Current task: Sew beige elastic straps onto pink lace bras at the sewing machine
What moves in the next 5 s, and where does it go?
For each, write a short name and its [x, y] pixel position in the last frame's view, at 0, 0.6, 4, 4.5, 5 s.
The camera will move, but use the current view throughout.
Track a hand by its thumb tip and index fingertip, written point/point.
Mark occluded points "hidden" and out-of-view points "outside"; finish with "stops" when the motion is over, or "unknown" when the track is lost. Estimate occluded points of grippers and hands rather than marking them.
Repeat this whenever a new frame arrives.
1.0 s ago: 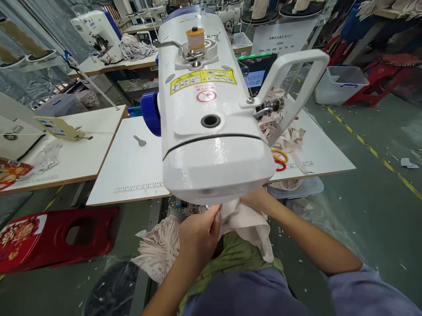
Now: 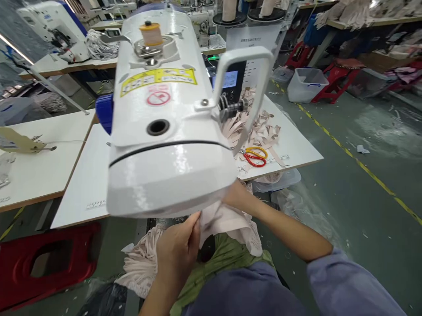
pink lace bra: [228, 224] [226, 220] hidden [235, 248] [225, 257]

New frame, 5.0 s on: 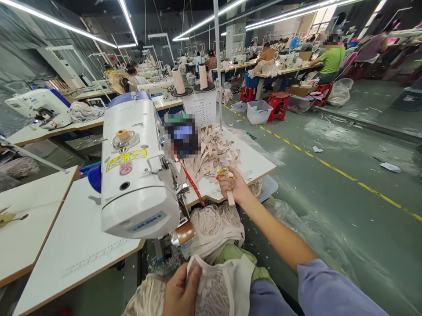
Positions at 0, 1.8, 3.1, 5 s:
pink lace bra: [221, 288] [212, 261] [210, 276] [210, 256]
beige elastic strap: [230, 195] [198, 226] hidden hidden
left hand: [199, 263]/[202, 263] [199, 246]/[206, 240] [193, 245]/[201, 241] [184, 257]/[192, 246]
right hand: [226, 162]/[226, 175] [183, 237]/[189, 248] unknown

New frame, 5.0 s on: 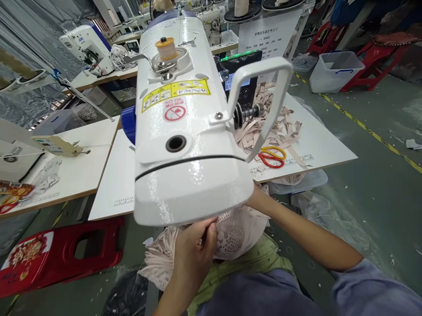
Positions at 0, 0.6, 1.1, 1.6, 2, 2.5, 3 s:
pink lace bra: [236, 233] [248, 225] [247, 229] [246, 228] [231, 229] [224, 232] [221, 227]
beige elastic strap: hidden hidden hidden hidden [230, 200] [223, 205] [226, 202]
left hand: [210, 225]/[218, 217] [239, 225]/[229, 206] [231, 225]/[228, 208] [230, 225]/[227, 207] [209, 224]/[196, 208] [202, 214]/[199, 205] [193, 214]/[193, 209]

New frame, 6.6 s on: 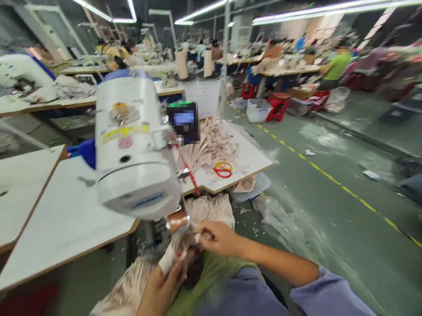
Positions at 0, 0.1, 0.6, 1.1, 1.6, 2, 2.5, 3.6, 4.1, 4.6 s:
pink lace bra: [179, 252] [173, 256] [175, 255] [182, 256] [184, 254] [185, 249] [187, 251] [177, 246] [170, 241] [172, 243]
beige elastic strap: [197, 237] [183, 245] [188, 247] [198, 250] [206, 250] [209, 242] [207, 245] [196, 223] hidden hidden
left hand: [186, 250]/[184, 251] [186, 251]/[183, 259] [188, 250]/[191, 248] [197, 259]/[200, 263] [199, 254]/[201, 252] [197, 251]/[202, 250] [199, 254]/[202, 261] [141, 289]/[140, 241] [188, 249]/[190, 230] [189, 249]/[190, 222]
right hand: [193, 244]/[192, 246] [203, 234]/[201, 239] [191, 246]/[187, 249] [199, 252]/[201, 258] [202, 253]/[205, 258] [210, 243]/[211, 240] [204, 251]/[202, 249] [195, 232]/[192, 235] [194, 222]/[202, 223] [193, 216]/[192, 220]

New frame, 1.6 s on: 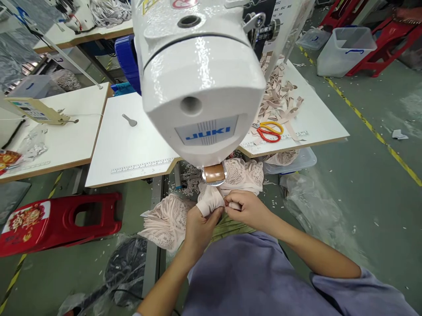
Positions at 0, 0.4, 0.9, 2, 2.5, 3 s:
pink lace bra: [210, 202] [212, 198] [214, 200] [207, 195] [200, 189] [201, 190]
beige elastic strap: [231, 205] [235, 200] [233, 202] [229, 181] hidden hidden
left hand: [225, 207]/[226, 206] [223, 204]/[227, 204] [225, 207]/[226, 212] [176, 217]/[174, 182] [214, 200]/[219, 185] [215, 199]/[219, 178]
right hand: [226, 206]/[228, 211] [236, 200]/[237, 198] [229, 206]/[227, 203] [226, 189]/[222, 190] [224, 179]/[233, 182] [224, 174]/[222, 177]

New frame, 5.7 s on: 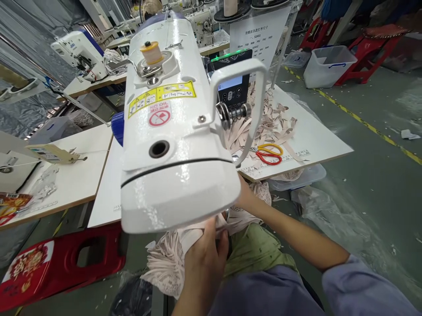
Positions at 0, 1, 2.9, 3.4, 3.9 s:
pink lace bra: [208, 230] [240, 255] [231, 232] [221, 233] [225, 238]
red and yellow scissors: [266, 154] [266, 154] [299, 197] [254, 246] [261, 252]
left hand: [220, 231]/[212, 206] [230, 245]/[232, 244] [226, 221]/[231, 234] [230, 224]/[234, 235] [222, 224]/[226, 234]
right hand: [214, 184]/[214, 183] [235, 249]/[240, 261] [298, 198]/[293, 188] [266, 240]/[256, 227] [276, 252]/[262, 234]

